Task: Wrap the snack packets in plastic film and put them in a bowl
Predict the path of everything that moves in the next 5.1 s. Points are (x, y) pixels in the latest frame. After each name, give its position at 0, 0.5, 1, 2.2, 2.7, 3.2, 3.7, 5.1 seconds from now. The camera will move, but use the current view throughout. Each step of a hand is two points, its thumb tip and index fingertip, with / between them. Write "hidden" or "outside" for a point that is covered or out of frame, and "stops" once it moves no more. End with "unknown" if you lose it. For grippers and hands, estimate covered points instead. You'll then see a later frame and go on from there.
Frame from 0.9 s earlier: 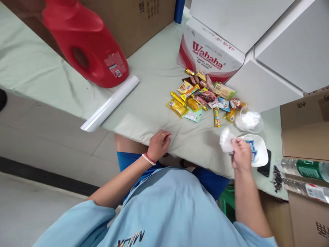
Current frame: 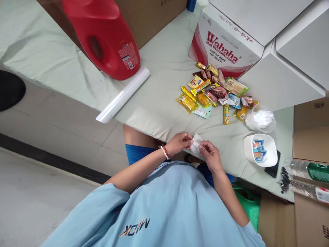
clear plastic film cover: (195, 144) (195, 144) (197, 142) (199, 144) (196, 144) (196, 143) (198, 141) (214, 147)
clear plastic film cover: hidden (284, 120) (254, 116) hidden hidden hidden hidden hidden
clear plastic film cover: hidden hidden hidden (207, 146) (288, 124) hidden hidden hidden
left hand: (196, 142)/(191, 141) (194, 141)/(189, 141) (194, 141)/(189, 141) (197, 139)/(192, 144) (194, 140)/(189, 144) (194, 140)/(190, 144) (199, 147)/(193, 147) (206, 149)/(203, 138)
right hand: (199, 145)/(199, 146) (284, 125)/(284, 126) (258, 114)/(255, 117) (213, 148)/(213, 148) (286, 126)/(287, 127) (243, 132)/(240, 130) (199, 146)/(199, 147) (219, 145)/(218, 147)

